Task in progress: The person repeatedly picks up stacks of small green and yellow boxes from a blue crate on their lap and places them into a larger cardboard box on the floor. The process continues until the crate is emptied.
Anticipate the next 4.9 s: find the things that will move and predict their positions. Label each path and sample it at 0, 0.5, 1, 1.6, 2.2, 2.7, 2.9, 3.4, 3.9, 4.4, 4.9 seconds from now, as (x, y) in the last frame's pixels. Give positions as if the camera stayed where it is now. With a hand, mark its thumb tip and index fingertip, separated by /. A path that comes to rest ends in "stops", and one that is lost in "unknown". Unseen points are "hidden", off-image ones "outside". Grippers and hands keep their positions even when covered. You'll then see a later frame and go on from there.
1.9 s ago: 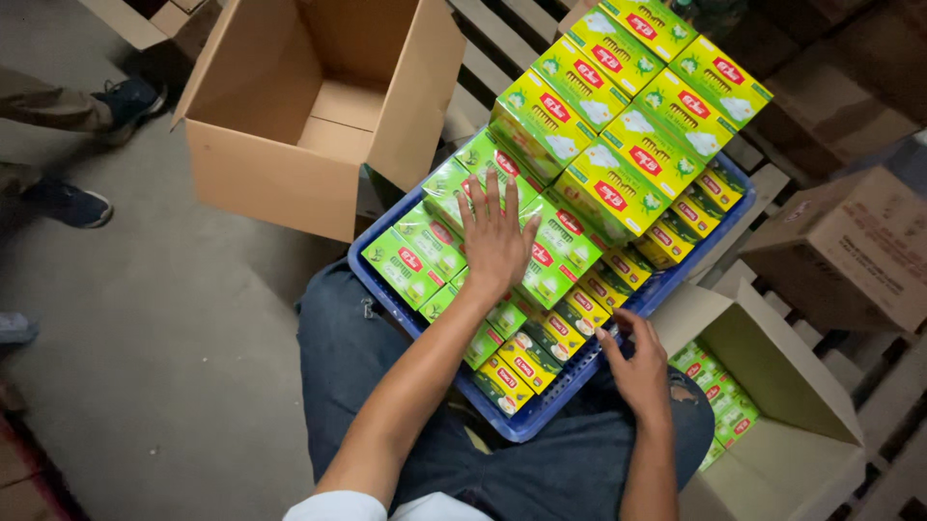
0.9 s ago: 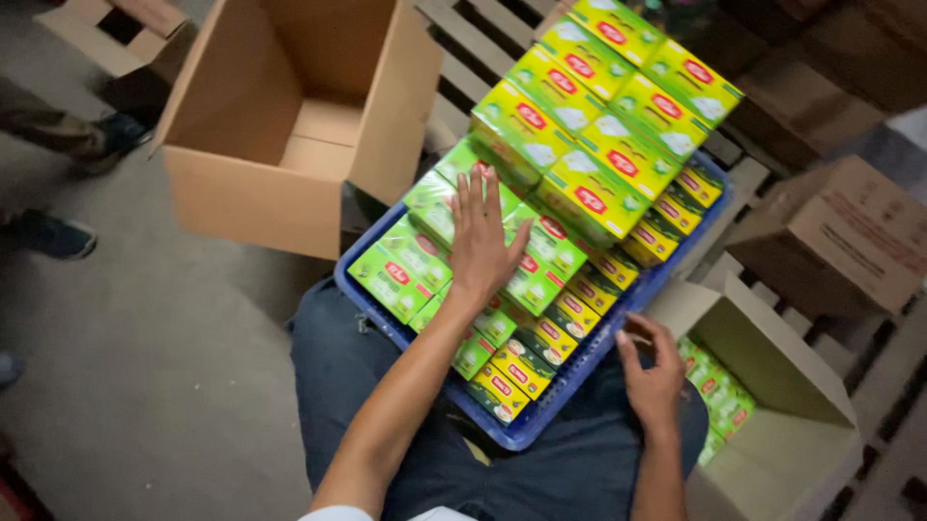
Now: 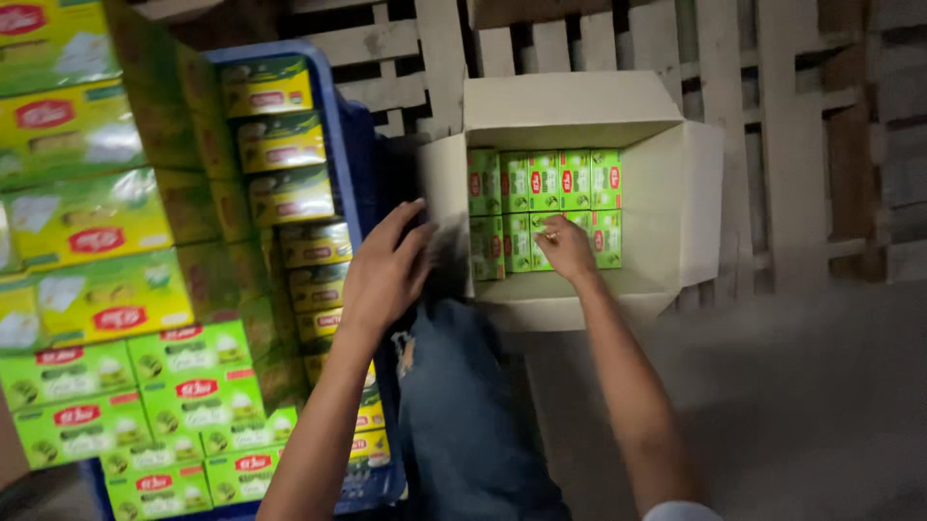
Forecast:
green tea box: (484, 181) (484, 181) (488, 176) (520, 171) (573, 204) (417, 342) (340, 442) outside (119, 451) (97, 473) (104, 445)
left hand: (425, 251)/(435, 229) (418, 244)/(429, 221) (422, 239)/(432, 219) (421, 234)/(428, 218) (413, 242)/(421, 226) (397, 371)/(347, 300) (380, 435)/(329, 360) (254, 506)/(197, 461) (154, 433)/(122, 419) (139, 444)/(115, 412) (148, 427)/(116, 396)
right hand: (535, 237)/(542, 222) (490, 210)/(509, 193) (491, 210)/(507, 185) (502, 204)/(548, 174) (569, 222)/(602, 183) (489, 324)/(482, 245) (419, 410)/(382, 331) (339, 401)/(314, 339) (363, 333)/(350, 299) (361, 335)/(347, 301) (349, 338)/(335, 306)

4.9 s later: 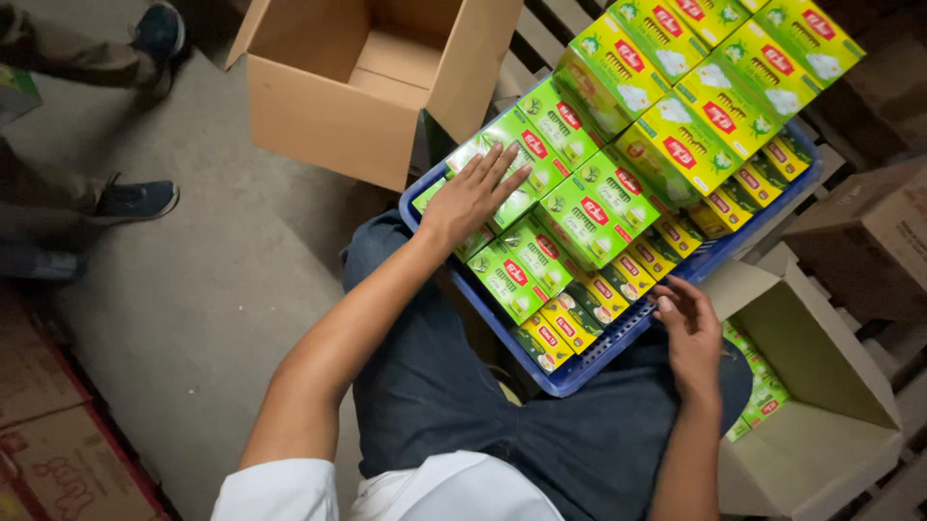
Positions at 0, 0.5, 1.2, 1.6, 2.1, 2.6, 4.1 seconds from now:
green tea box: (680, 353) (680, 353) (680, 353) (680, 353) (640, 347) (654, 356) (732, 339)
left hand: (486, 196)/(528, 169) (482, 207)/(540, 195) (580, 282)/(637, 274) (690, 304)/(717, 310) (716, 289)/(731, 308) (709, 289)/(732, 307) (682, 348)/(763, 305)
right hand: (664, 301)/(674, 278) (664, 302)/(675, 279) (727, 399)/(736, 381) (688, 395)/(696, 387) (647, 350)/(649, 360) (654, 354)/(650, 366) (705, 369)/(791, 317)

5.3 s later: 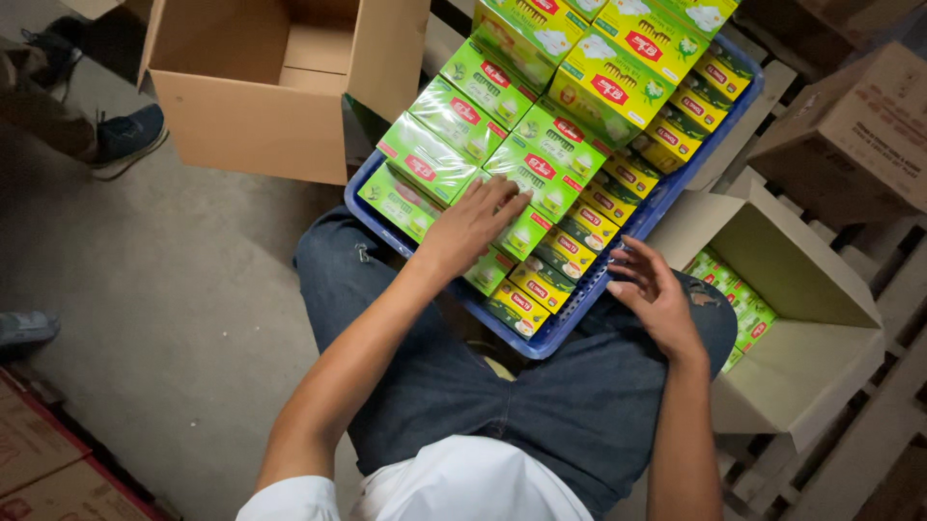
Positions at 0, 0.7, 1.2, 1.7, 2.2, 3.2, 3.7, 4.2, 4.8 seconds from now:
left hand: (475, 252)/(525, 198) (468, 168)/(457, 130) (462, 122)/(446, 81) (478, 129)/(484, 96) (483, 123)/(485, 98) (489, 150)/(501, 117) (578, 204)/(606, 177) (706, 239)/(733, 231) (707, 235)/(735, 229)
right hand: (611, 289)/(629, 238) (606, 249)/(628, 222) (552, 190)/(605, 183) (550, 197)/(603, 184) (559, 194)/(603, 179) (508, 200)/(558, 164) (679, 283)/(702, 260) (699, 380)/(710, 365) (674, 349)/(684, 332)

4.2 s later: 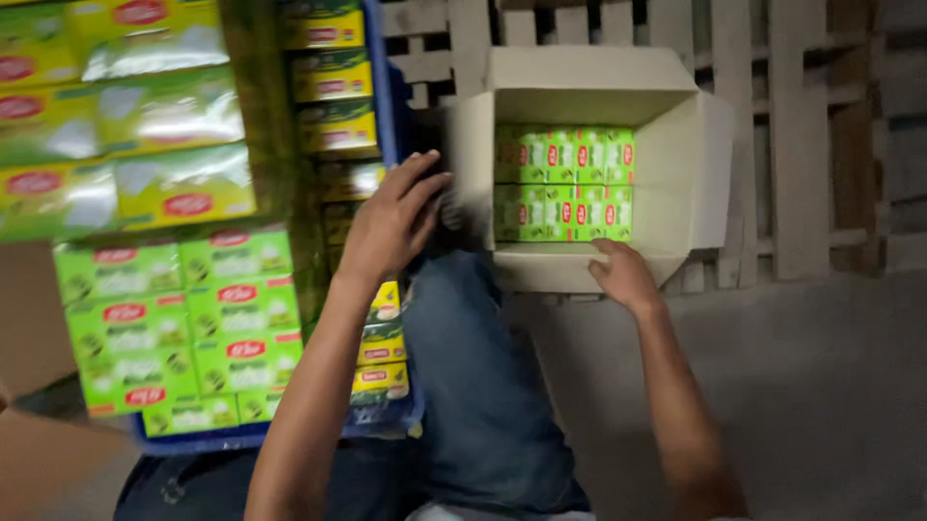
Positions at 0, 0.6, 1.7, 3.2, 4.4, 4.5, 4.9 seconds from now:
green tea box: (561, 213) (561, 213) (567, 217) (277, 446) (131, 438) stops
left hand: (438, 204)/(451, 178) (450, 183)/(467, 157) (448, 177)/(462, 158) (331, 447)/(265, 398) (175, 431)/(159, 401) (211, 438)/(163, 402) (223, 446)/(173, 408)
right hand: (590, 263)/(591, 239) (571, 230)/(570, 205) (538, 210)/(577, 182) (361, 281)/(347, 286) (391, 266)/(394, 258) (386, 273)/(383, 255) (261, 427)/(258, 339)

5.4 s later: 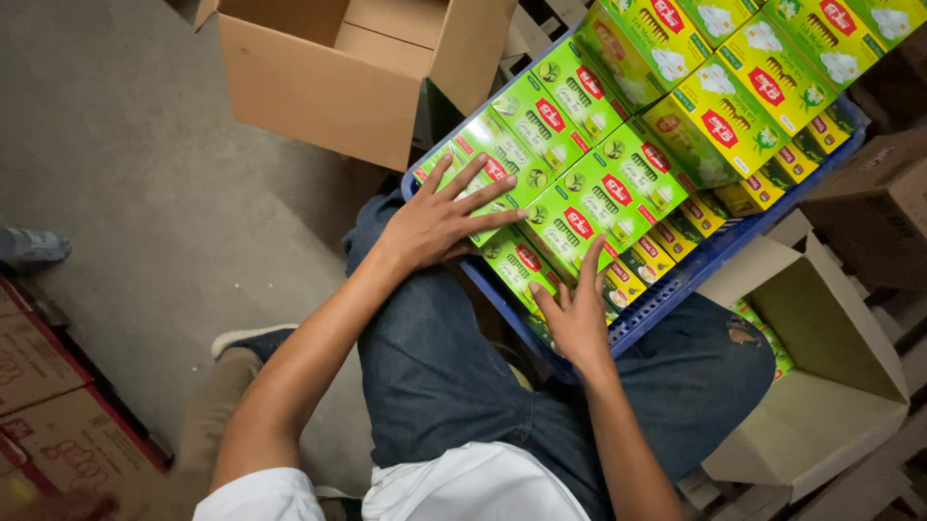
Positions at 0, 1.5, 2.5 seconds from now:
green tea box: (463, 188) (446, 175) (446, 175)
left hand: (467, 252)/(522, 216) (552, 251)/(576, 209) (738, 306)/(759, 302)
right hand: (534, 279)/(603, 231) (713, 352)/(717, 343) (709, 369)/(724, 363)

